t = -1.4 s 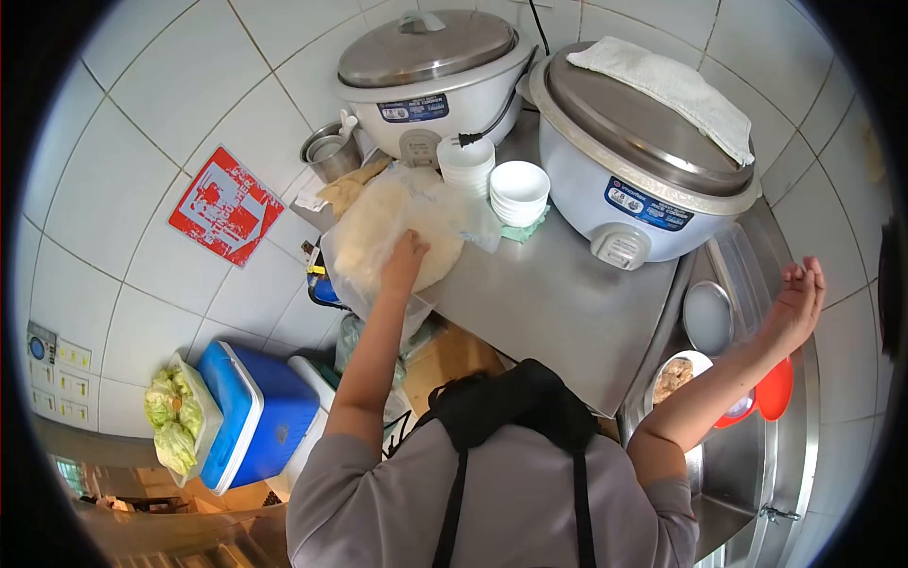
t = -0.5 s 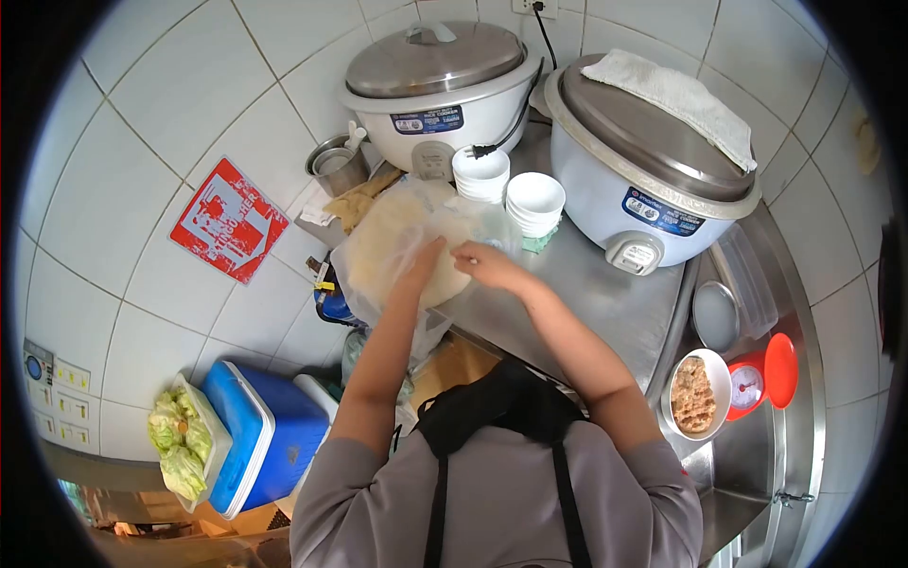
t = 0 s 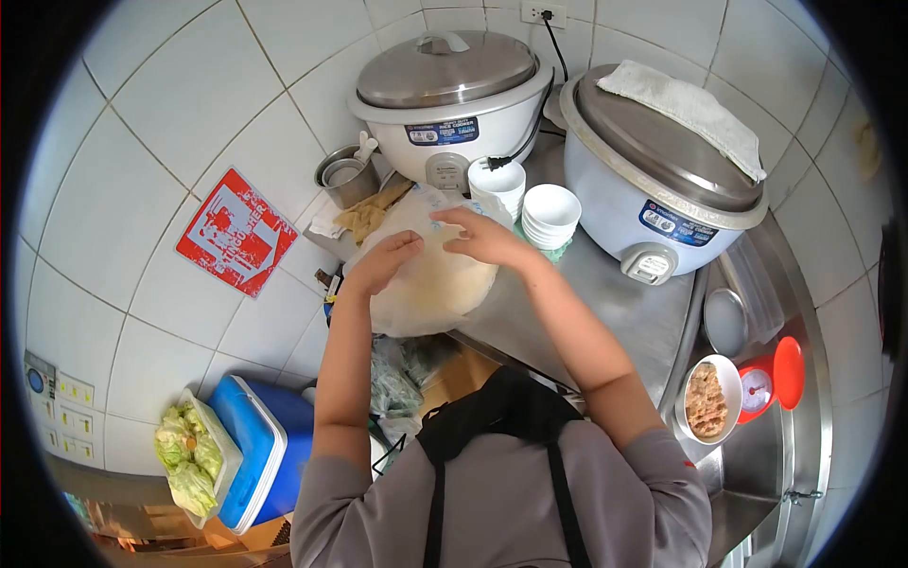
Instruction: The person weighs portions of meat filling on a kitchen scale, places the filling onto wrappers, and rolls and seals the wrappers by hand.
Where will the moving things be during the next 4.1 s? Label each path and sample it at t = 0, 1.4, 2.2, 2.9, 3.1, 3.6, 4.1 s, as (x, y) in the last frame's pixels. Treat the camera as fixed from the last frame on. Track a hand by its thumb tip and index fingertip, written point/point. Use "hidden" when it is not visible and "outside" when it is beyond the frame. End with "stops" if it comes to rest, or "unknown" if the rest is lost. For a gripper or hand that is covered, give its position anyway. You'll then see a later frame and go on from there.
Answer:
round spring roll wrapper: (424, 278) (611, 329) stops
portion of meat filling: hidden hidden (693, 390) (787, 368) stops
left hand: (419, 241)/(421, 245) (582, 323)/(592, 300) (569, 350)/(572, 335) (566, 343)/(568, 328) stops
right hand: (444, 241)/(434, 216) (691, 391)/(718, 377) (679, 398)/(689, 384) (788, 364)/(792, 364) (795, 366)/(799, 363) (732, 383)/(734, 371) (708, 386)/(705, 374)

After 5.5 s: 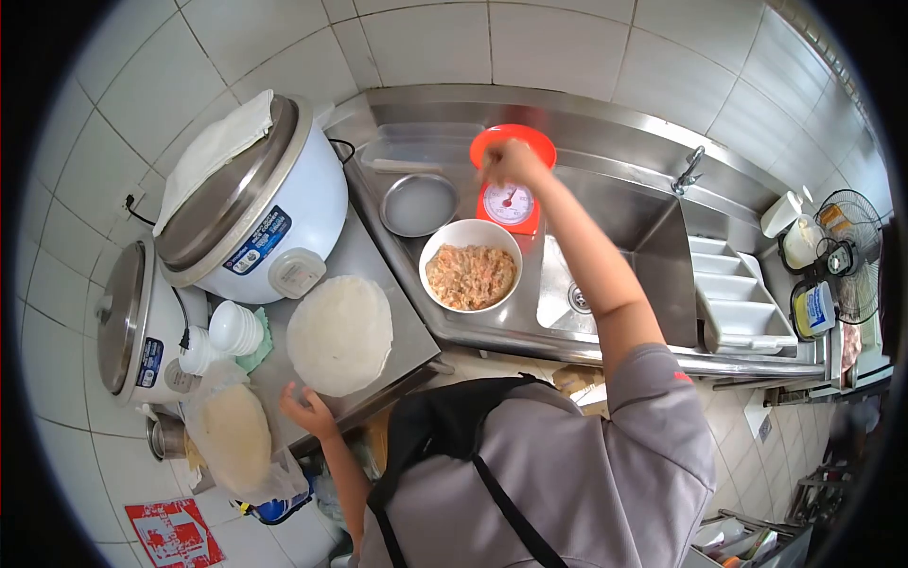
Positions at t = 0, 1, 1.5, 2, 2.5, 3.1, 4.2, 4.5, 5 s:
portion of meat filling: (514, 150) (514, 150) (514, 150) (509, 152) (512, 156) (338, 292) (343, 342) (332, 343) (333, 347)
left hand: (304, 392)/(292, 385) (304, 389)/(291, 385) (304, 390)/(292, 386) (304, 392)/(291, 386) (306, 391)/(294, 384) (303, 385)/(293, 378) (351, 364)/(331, 325) (335, 356)/(313, 328) (307, 358)/(293, 341)
right hand: (484, 172)/(487, 170) (510, 125)/(511, 123) (500, 118)/(501, 115) (496, 149)/(499, 143) (499, 161)/(507, 156) (349, 304)/(324, 288) (363, 353)/(344, 324) (432, 268)/(432, 258) (442, 271)/(446, 266)

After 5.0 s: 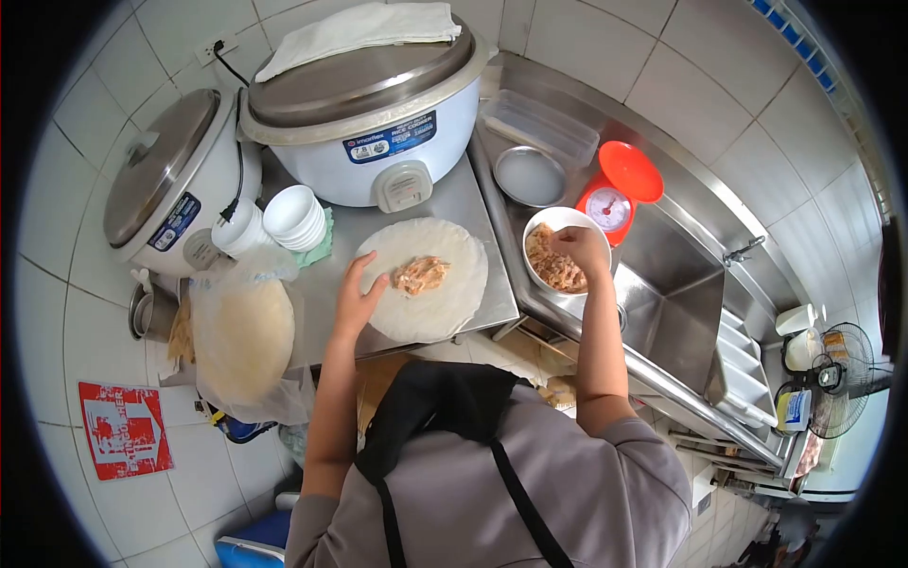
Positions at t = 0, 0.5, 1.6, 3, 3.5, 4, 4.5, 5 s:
portion of meat filling: (420, 275) (417, 282) (406, 280) (389, 281) (397, 283) (419, 272) (431, 267) (423, 271)
left hand: (387, 278)/(376, 255) (413, 275)/(413, 258) (413, 299)/(404, 273) (375, 277)/(370, 251) (399, 290)/(396, 279) (422, 279)/(415, 267) (442, 275)/(436, 260) (458, 265)/(449, 251)
right hand: (553, 246)/(554, 242) (425, 265)/(422, 262) (418, 290)/(412, 272) (393, 298)/(396, 279) (404, 288)/(407, 277) (423, 280)/(422, 263) (441, 278)/(438, 260) (459, 269)/(455, 250)

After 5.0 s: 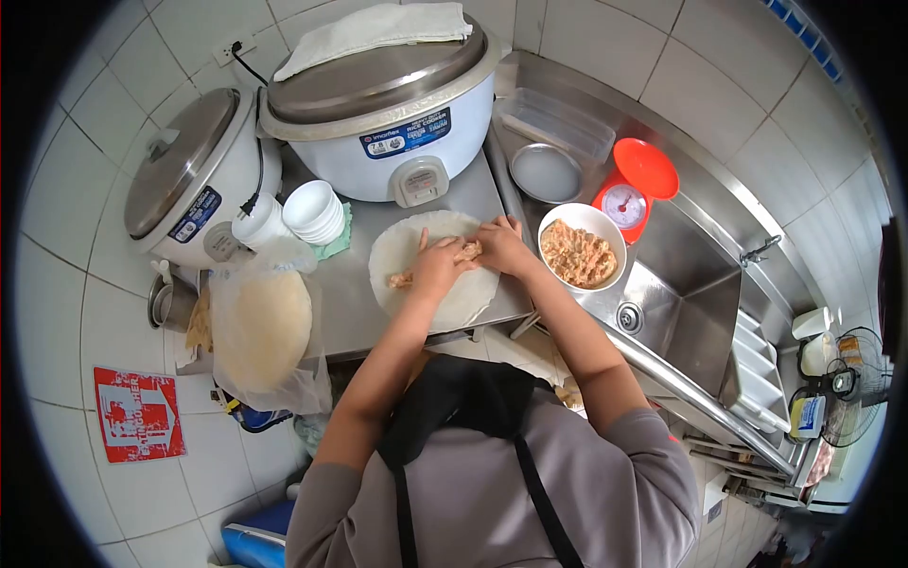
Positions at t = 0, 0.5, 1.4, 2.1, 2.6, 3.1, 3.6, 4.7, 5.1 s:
portion of meat filling: (438, 264) (439, 267) (422, 272) (422, 273) (416, 277) (424, 275) stops
left hand: (473, 259)/(465, 245) (476, 265)/(470, 248) (427, 285)/(417, 264) (392, 297)/(388, 276) (396, 293)/(389, 265) (430, 284)/(426, 271) (432, 293)/(430, 268) (390, 264)/(358, 238) (386, 273)/(361, 233)
right hand: (474, 263)/(471, 244) (480, 261)/(472, 244) (434, 278)/(428, 264) (402, 292)/(395, 276) (443, 289)/(433, 262) (439, 283)/(435, 269) (450, 283)/(445, 262) (469, 301)/(461, 288) (472, 311)/(465, 298)

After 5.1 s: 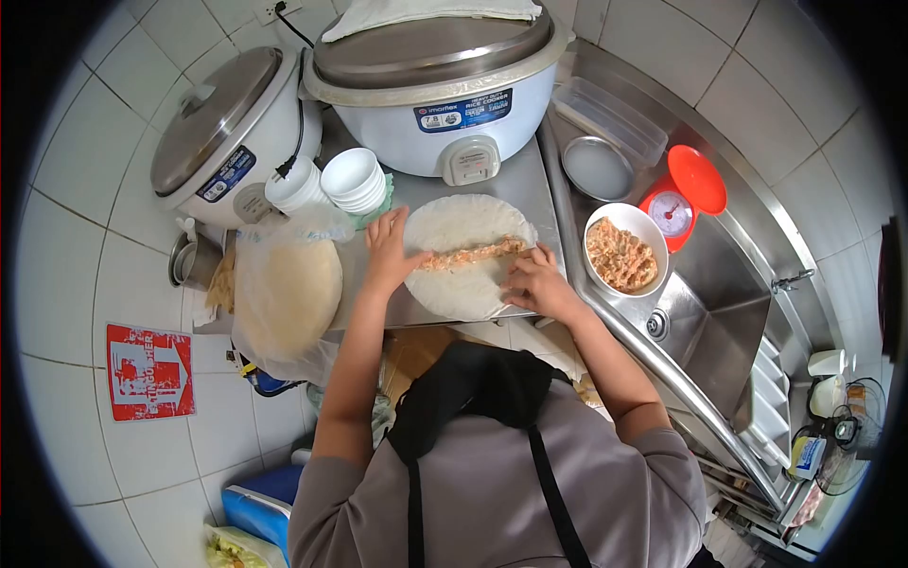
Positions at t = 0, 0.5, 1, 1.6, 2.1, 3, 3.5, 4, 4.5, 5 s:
round spring roll wrapper: (467, 257) (467, 254) (462, 228) (467, 225) (466, 229) (466, 234) (463, 238) (463, 241) (469, 253) (461, 257)
left hand: (426, 251)/(404, 208) (459, 293)/(459, 268) (446, 223)/(434, 216) (439, 186)/(436, 213) (430, 181)/(444, 211) (449, 214)/(447, 211) (488, 267)/(483, 247) (501, 269)/(498, 248) (453, 285)/(451, 264) (434, 281)/(432, 265)
right hand: (511, 302)/(506, 287) (506, 285)/(507, 280) (488, 223)/(488, 213) (436, 254)/(440, 242) (420, 272)/(419, 256) (475, 259)/(473, 249) (495, 216)/(488, 212) (502, 219)/(494, 211) (488, 277)/(486, 261) (499, 255)/(497, 249)

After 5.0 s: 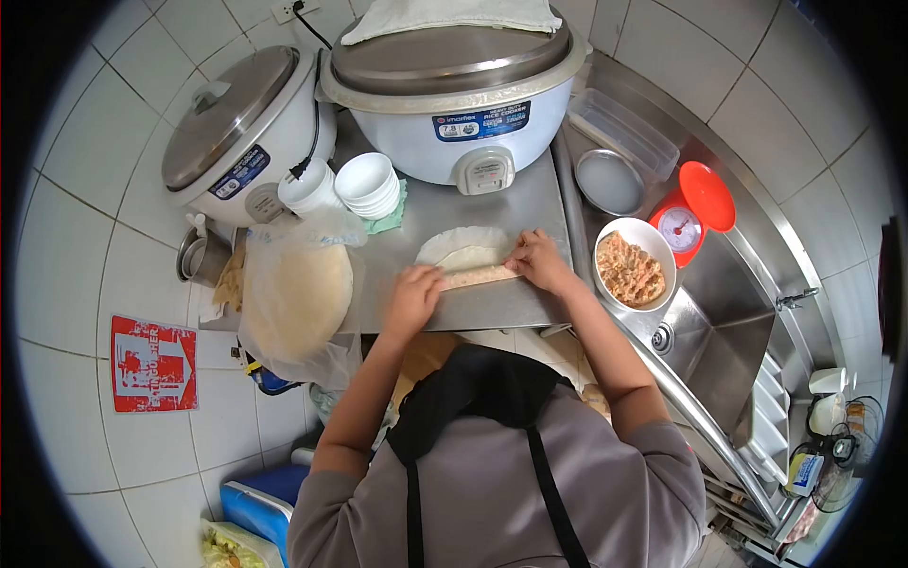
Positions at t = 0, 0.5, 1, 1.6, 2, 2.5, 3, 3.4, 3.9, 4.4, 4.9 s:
round spring roll wrapper: (472, 266) (475, 263) (470, 257) (474, 257) (474, 259) (471, 259) (475, 261) (472, 249) (475, 229) (506, 208) (514, 245)
left hand: (445, 289)/(443, 273) (465, 283)/(465, 266) (440, 281)/(436, 262) (436, 282)/(423, 259) (438, 284)/(413, 256) (436, 284)/(412, 255) (461, 273)/(462, 261) (463, 256)/(464, 241) (471, 246)/(468, 223) (525, 206)/(510, 194) (546, 231)/(535, 223)
right hand: (510, 265)/(508, 259) (475, 264)/(473, 261) (484, 244)/(486, 243) (615, 183)/(619, 196) (439, 261)/(445, 245) (455, 253)/(475, 231) (489, 260)/(493, 257) (477, 252)/(479, 249) (507, 235)/(501, 204) (527, 223)/(534, 197) (528, 247)/(522, 231)

